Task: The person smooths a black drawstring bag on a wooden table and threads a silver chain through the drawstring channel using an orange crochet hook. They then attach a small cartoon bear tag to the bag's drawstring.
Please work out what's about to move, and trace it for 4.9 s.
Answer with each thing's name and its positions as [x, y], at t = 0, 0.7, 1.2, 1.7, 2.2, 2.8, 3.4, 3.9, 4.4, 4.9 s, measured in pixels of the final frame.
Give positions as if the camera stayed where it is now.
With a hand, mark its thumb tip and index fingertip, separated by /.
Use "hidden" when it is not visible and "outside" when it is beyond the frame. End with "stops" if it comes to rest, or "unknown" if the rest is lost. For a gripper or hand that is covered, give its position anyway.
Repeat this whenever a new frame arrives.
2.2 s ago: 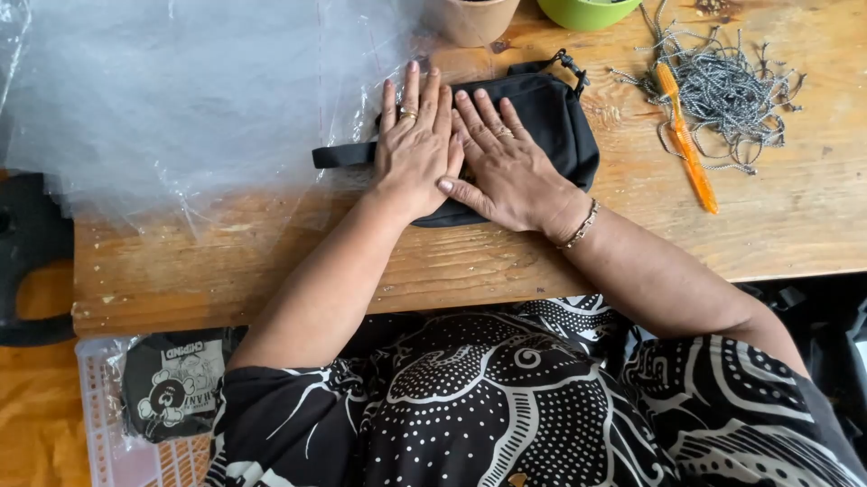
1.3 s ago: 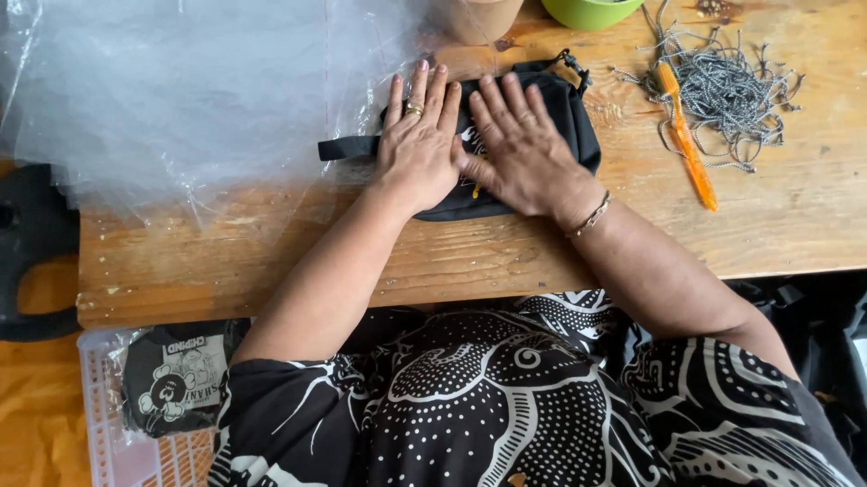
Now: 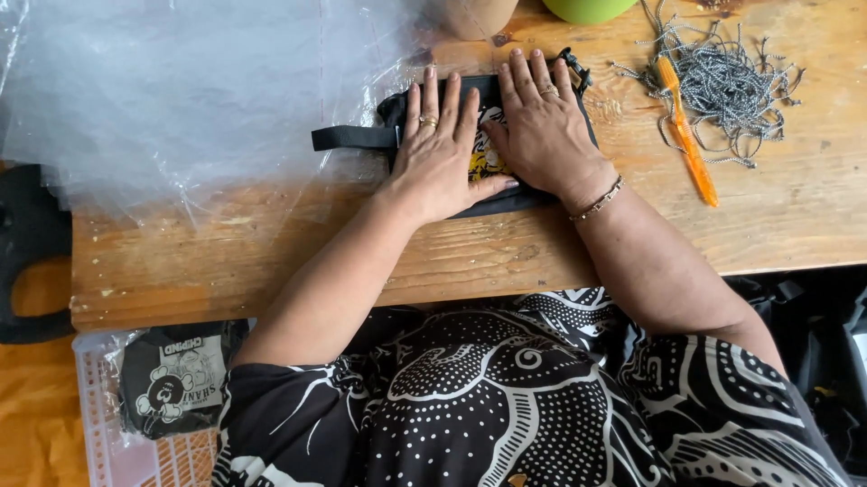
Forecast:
left hand: [511, 180]/[476, 86] [514, 178]/[478, 95] [513, 177]/[476, 91] [512, 180]/[461, 77] [506, 183]/[461, 76] [510, 166]/[484, 88] [511, 166]/[478, 93] [515, 162]/[477, 91] [515, 164]/[479, 86] [479, 107]/[446, 67]
right hand: [482, 122]/[503, 64] [482, 121]/[502, 64] [492, 106]/[505, 55] [472, 134]/[464, 88] [470, 132]/[474, 82] [456, 144]/[474, 77] [491, 110]/[522, 53] [496, 111]/[510, 58] [495, 112]/[494, 57] [500, 113]/[511, 95]

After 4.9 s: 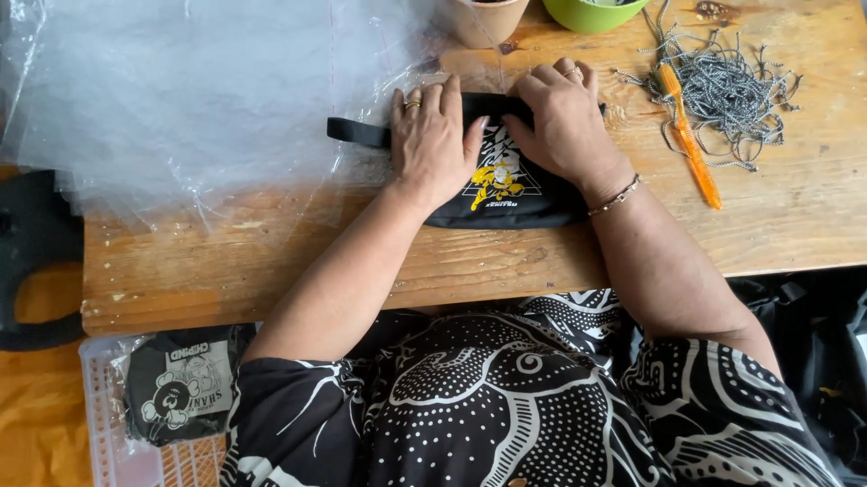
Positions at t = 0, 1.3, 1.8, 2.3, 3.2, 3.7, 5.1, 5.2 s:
black pouch bag with white and yellow print: [496, 160] [500, 175] [502, 177] [497, 175] [484, 180] [483, 187] stops
left hand: [486, 115]/[454, 76] [467, 107]/[451, 108] [468, 108]/[449, 107] [463, 105]/[446, 104] [517, 122]/[505, 107] [538, 110]/[539, 111] [521, 139]/[522, 121] [522, 136]/[524, 124]
right hand: [508, 120]/[518, 102] [508, 112]/[547, 127] [509, 113]/[545, 120] [510, 121]/[519, 94] [533, 131]/[542, 101] [534, 143]/[541, 109] [541, 138]/[535, 119] [542, 136]/[530, 120]

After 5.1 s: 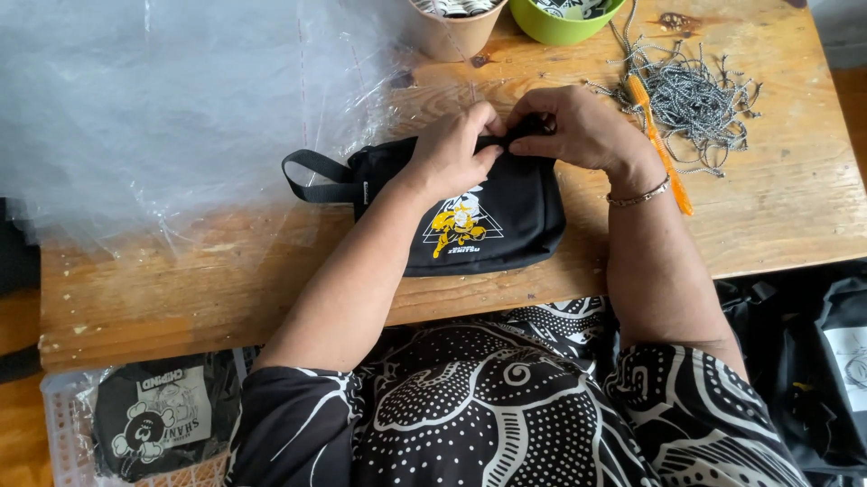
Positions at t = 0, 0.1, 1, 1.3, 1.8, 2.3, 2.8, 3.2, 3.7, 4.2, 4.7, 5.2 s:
black pouch bag with white and yellow print: [461, 204] [461, 204] [464, 206] [468, 210] [469, 210] [475, 208] [472, 210] [471, 212] [470, 212] [499, 201] [491, 199] [486, 191]
left hand: [497, 151]/[497, 133] [497, 148]/[499, 137] [496, 145]/[505, 136] [492, 145]/[491, 141] [476, 152]/[478, 130] [478, 146]/[473, 128] [476, 138]/[470, 134] [470, 139]/[472, 138] [458, 134]/[467, 115] [421, 62]/[443, 75] [429, 79]/[432, 95] [476, 146]/[489, 95]
right hand: [516, 150]/[509, 132] [517, 148]/[504, 133] [513, 162]/[508, 142] [516, 156]/[502, 147] [512, 149]/[507, 136] [527, 145]/[529, 137] [494, 145]/[510, 159] [485, 153]/[501, 155] [482, 187]/[468, 108] [545, 168]/[545, 142] [532, 224]/[516, 224] [461, 218]/[483, 153]

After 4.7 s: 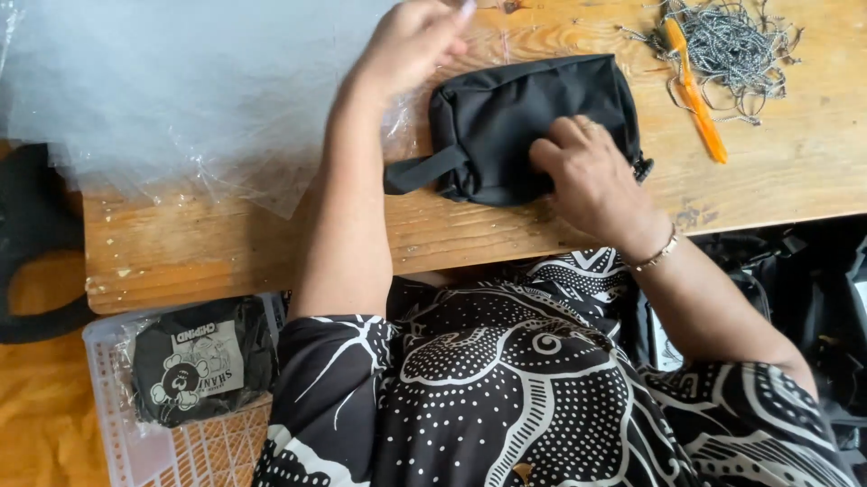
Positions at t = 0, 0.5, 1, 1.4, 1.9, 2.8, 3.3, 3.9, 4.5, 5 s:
black pouch bag with white and yellow print: [534, 130] [531, 106] stops
left hand: [471, 9]/[469, 34] [508, 94]/[523, 41] [522, 125]/[526, 41] [513, 112]/[523, 44] [511, 76]/[497, 34] [505, 72]/[484, 33] [510, 72]/[482, 30] [513, 76]/[485, 29] [512, 80]/[487, 29] [507, 76]/[483, 25]
right hand: [567, 168]/[551, 168] [495, 162]/[518, 95] [490, 135]/[516, 75] [482, 154]/[510, 86] [461, 179]/[469, 119] [512, 117]/[544, 43] [515, 113]/[549, 38] [480, 137]/[467, 82] [461, 147]/[479, 75] [460, 148]/[470, 81]

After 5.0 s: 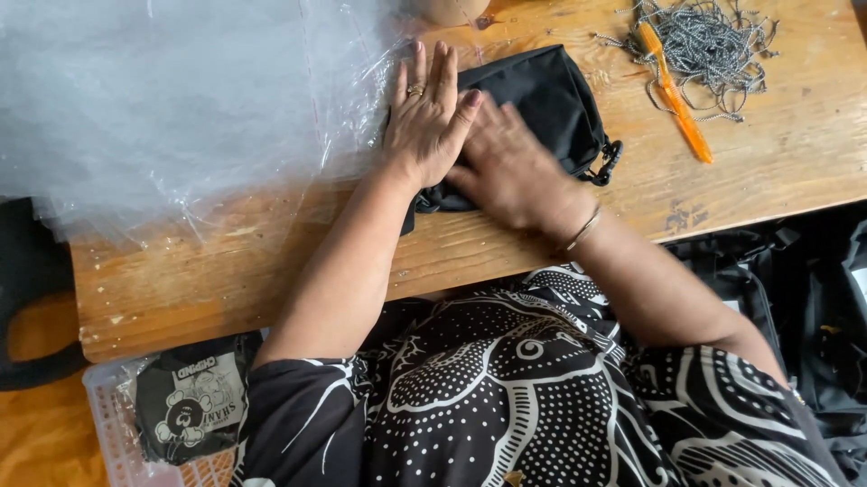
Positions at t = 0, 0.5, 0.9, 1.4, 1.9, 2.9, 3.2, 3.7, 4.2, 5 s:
black pouch bag with white and yellow print: [497, 130] [497, 130] [497, 130] [497, 130] [497, 130] [505, 164] [500, 151] [499, 155] [492, 149] [481, 144]
left hand: [478, 97]/[452, 46] [480, 99]/[454, 50] [481, 98]/[452, 50] [484, 98]/[455, 51] [486, 101]/[455, 55] [460, 146]/[460, 109] [429, 119]/[449, 107] [428, 123]/[445, 118] [431, 120]/[449, 99] [420, 98]/[434, 90]
right hand: [439, 172]/[443, 105] [454, 183]/[461, 121] [435, 183]/[438, 128] [444, 177]/[443, 110] [522, 207]/[492, 158] [486, 94]/[479, 84] [426, 210]/[432, 139] [425, 214]/[426, 145] [517, 93]/[521, 41] [531, 54]/[525, 48]

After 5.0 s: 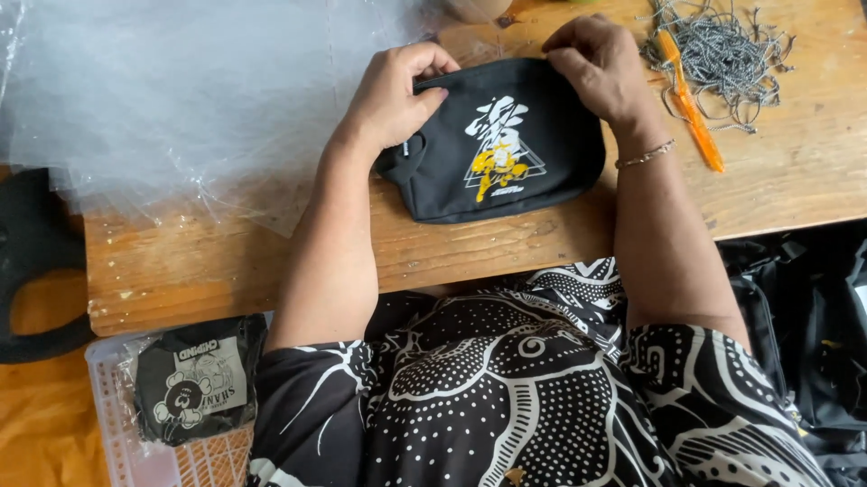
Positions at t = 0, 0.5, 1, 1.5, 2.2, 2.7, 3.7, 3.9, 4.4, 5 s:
black pouch bag with white and yellow print: [499, 141] [475, 153] [474, 153] [477, 142] stops
orange crochet hook: [688, 103] [688, 103] [688, 103] [688, 103] [688, 103] [688, 103] [688, 103] [688, 103] [688, 103] [659, 98]
left hand: [441, 92]/[456, 83] [417, 99]/[421, 93] [505, 78]/[502, 57] [496, 61]/[493, 62] [525, 57]/[509, 68] [522, 57]/[498, 74] [523, 59]/[496, 75] [524, 66]/[490, 79] [522, 58]/[487, 75] [517, 61]/[495, 71]
right hand: [554, 54]/[548, 48] [514, 94]/[516, 69] [512, 90]/[522, 40] [533, 70]/[548, 25] [526, 88]/[529, 34] [531, 107]/[539, 80] [537, 74]/[545, 85] [531, 59]/[565, 85] [563, 122]/[566, 103] [646, 84]/[657, 96]

